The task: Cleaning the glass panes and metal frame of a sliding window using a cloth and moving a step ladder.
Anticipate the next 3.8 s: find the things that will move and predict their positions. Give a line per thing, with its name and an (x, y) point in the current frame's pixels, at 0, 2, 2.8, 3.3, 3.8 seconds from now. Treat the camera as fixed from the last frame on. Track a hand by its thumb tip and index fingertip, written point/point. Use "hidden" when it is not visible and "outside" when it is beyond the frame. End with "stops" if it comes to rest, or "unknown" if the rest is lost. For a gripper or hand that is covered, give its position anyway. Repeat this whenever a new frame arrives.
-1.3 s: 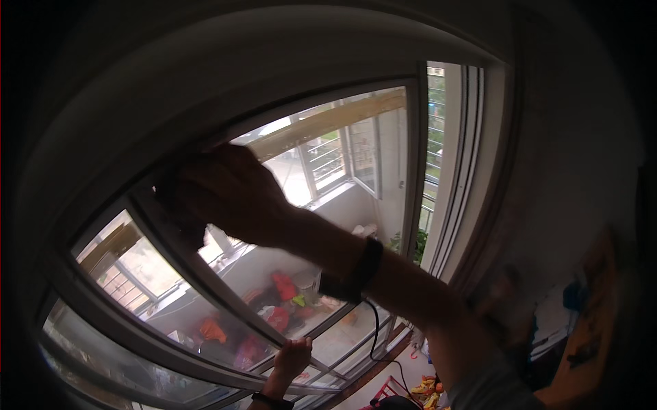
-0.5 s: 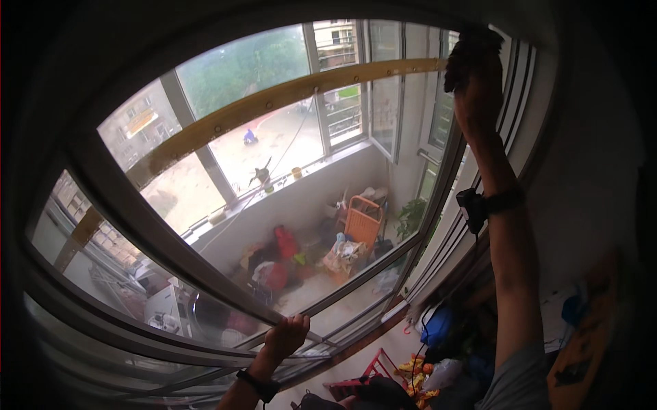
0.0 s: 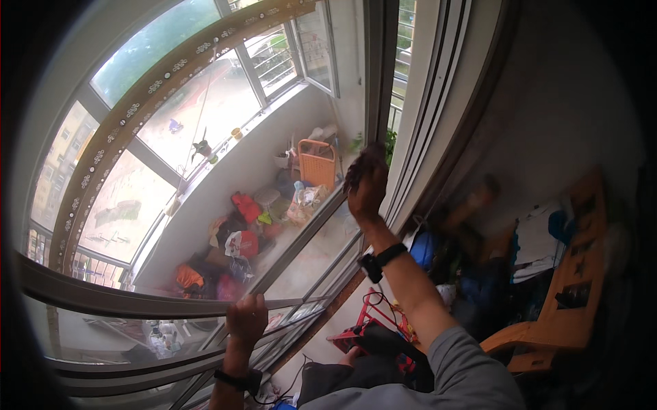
dark purple cloth: (361, 166) (246, 305) (286, 261) (142, 189) hidden
left hand: (255, 305)/(256, 305) (243, 334)/(230, 324) (254, 312)/(246, 296) (266, 299)/(260, 284) (263, 296)/(259, 278)
right hand: (360, 155)/(354, 155) (252, 317)/(249, 310) (282, 277)/(284, 255) (144, 221)/(128, 203) unknown

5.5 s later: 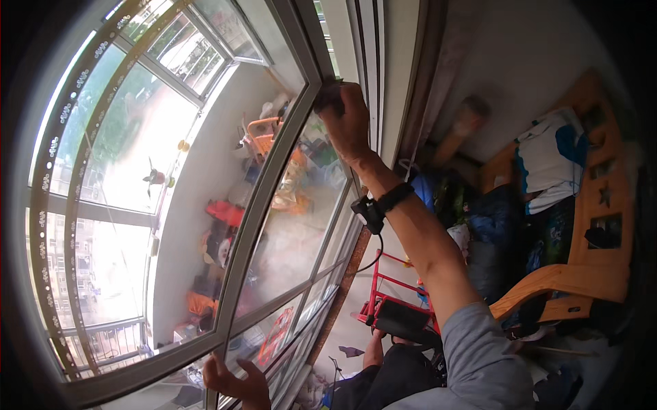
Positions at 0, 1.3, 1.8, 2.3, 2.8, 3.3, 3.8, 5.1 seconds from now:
dark purple cloth: (327, 97) (313, 276) (249, 311) (274, 195) (260, 244) (324, 121) (312, 238) (222, 320)
metal-framed sliding glass panel: (205, 195) (205, 195) (205, 195) (205, 195) (205, 195) (205, 195) (205, 195) (229, 114)
left hand: (232, 363)/(211, 354) (229, 361)/(195, 366) (231, 360)/(204, 353) (232, 361)/(206, 353) (229, 361)/(205, 351) (225, 363)/(201, 354) (224, 358)/(199, 353) (266, 381)/(255, 375)
right hand: (326, 106)/(325, 96) (313, 277)/(315, 274) (253, 320)/(253, 310) (276, 197)/(278, 189) (264, 252)/(260, 237) (323, 125)/(327, 115) (309, 241)/(312, 237) (212, 329)/(204, 300)

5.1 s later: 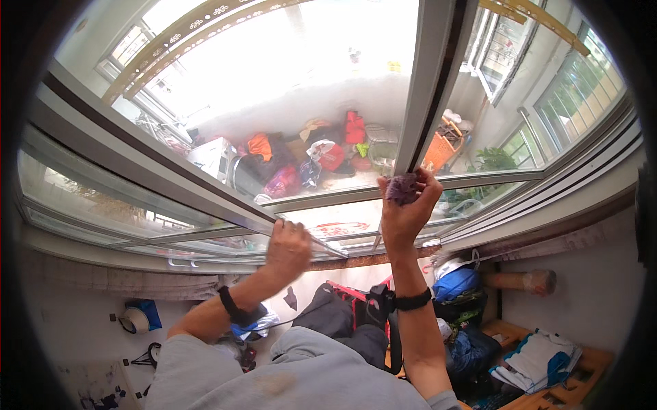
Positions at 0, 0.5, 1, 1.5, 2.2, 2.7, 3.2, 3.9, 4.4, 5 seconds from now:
dark purple cloth: (403, 189) (422, 186) (479, 182) (494, 181) (271, 208) (456, 185) (480, 173) hidden hidden hidden
metal-framed sliding glass panel: (508, 133) (508, 130) (556, 134) (568, 138) (588, 126) stops
left hand: (308, 247)/(306, 234) (284, 244)/(284, 222) (285, 251)/(284, 238) (282, 249)/(285, 235) (311, 273)/(310, 266) (319, 232)/(321, 226) (302, 202)/(311, 203) (314, 202)/(322, 200) (310, 201)/(317, 200) (317, 200)/(323, 202)
right hand: (381, 182)/(417, 170) (398, 175)/(428, 168) (466, 168)/(488, 166) (483, 165)/(502, 164) (280, 219)/(280, 215) (451, 186)/(455, 188) (484, 174)/(488, 173) unknown

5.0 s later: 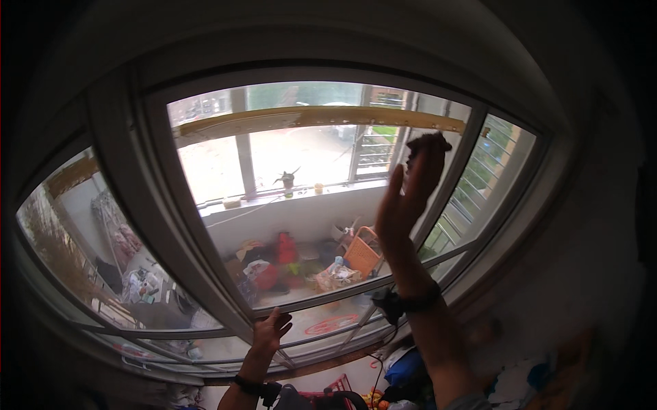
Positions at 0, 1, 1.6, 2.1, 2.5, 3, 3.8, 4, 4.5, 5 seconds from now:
dark purple cloth: (426, 147) (157, 126) (211, 232) (249, 309) (397, 274) (280, 283) (341, 265) (408, 210) (369, 275) (304, 304)
left hand: (275, 309)/(280, 311) (280, 308)/(286, 310) (284, 315)/(287, 313) (293, 350)/(293, 344) (272, 318)/(279, 317) (263, 308)/(276, 306) (268, 310)/(280, 310) (264, 309)/(277, 309) (253, 304)/(267, 309) (249, 303)/(260, 307)
right hand: (397, 170)/(421, 147) (177, 138)/(159, 112) (216, 260)/(202, 242) (260, 325)/(253, 316) (394, 276)/(398, 270) (293, 293)/(285, 284) (349, 272)/(343, 262) (382, 229)/(394, 211) (365, 288)/(367, 275) (309, 318)/(308, 305)

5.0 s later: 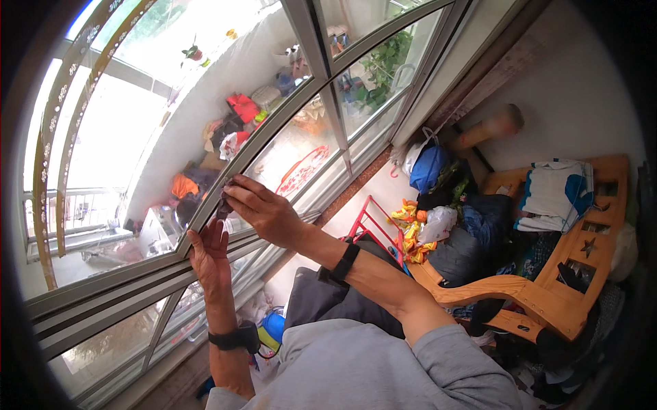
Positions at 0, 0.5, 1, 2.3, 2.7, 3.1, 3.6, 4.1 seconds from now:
dark purple cloth: (227, 200) (256, 170) (251, 182) (256, 172) (26, 236) hidden (52, 320) hidden
metal-framed sliding glass panel: (113, 348) (113, 348) (110, 323) (107, 272) (96, 243) (97, 234) (94, 170) (118, 105)
metal-framed sliding glass panel: (105, 400) (105, 400) (105, 400) (105, 400) (105, 400) (105, 400) (105, 400) (83, 347)
left hand: (187, 235)/(203, 225) (206, 221)/(224, 215) (206, 261)/(207, 265) (230, 229)/(212, 236) (151, 299)/(136, 313) (119, 328)/(113, 336) (126, 306)/(114, 312) (133, 285)/(119, 289)
right hand: (245, 211)/(230, 199) (259, 173)/(253, 158) (260, 182)/(245, 173) (266, 175)/(253, 157) unknown

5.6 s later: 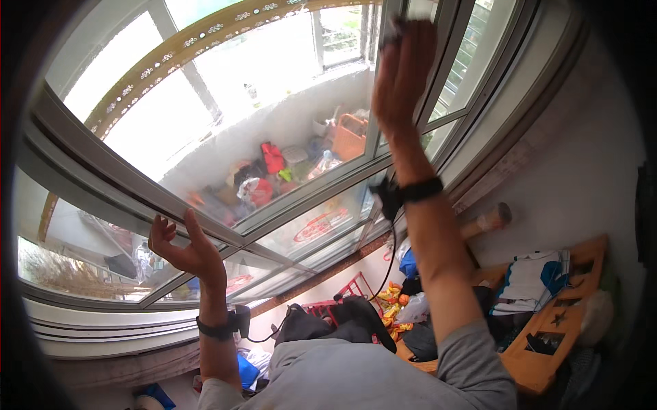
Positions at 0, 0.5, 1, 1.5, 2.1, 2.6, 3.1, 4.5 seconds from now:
dark purple cloth: (398, 31) (269, 197) (273, 35) (228, 214) (51, 273) (77, 140) (59, 287) (112, 236)
metal-framed sliding glass panel: (277, 143) (286, 133) (305, 83) (345, 54) stops
metal-framed sliding glass panel: (97, 251) (100, 224) (91, 248) stops
left hand: (185, 212)/(158, 214) (197, 214)/(175, 206) (214, 217)/(195, 200) (234, 229)/(208, 202) (51, 233)/(37, 236) (100, 117)/(79, 89) (67, 253)/(49, 255) (145, 207)/(130, 201)
right hand: (386, 44)/(401, 17) (261, 211)/(265, 189) (280, 52)/(287, 6) (241, 228)/(226, 192) (227, 190)/(232, 143) (236, 184)/(231, 150) (230, 183)/(228, 145) (224, 179)/(210, 146)

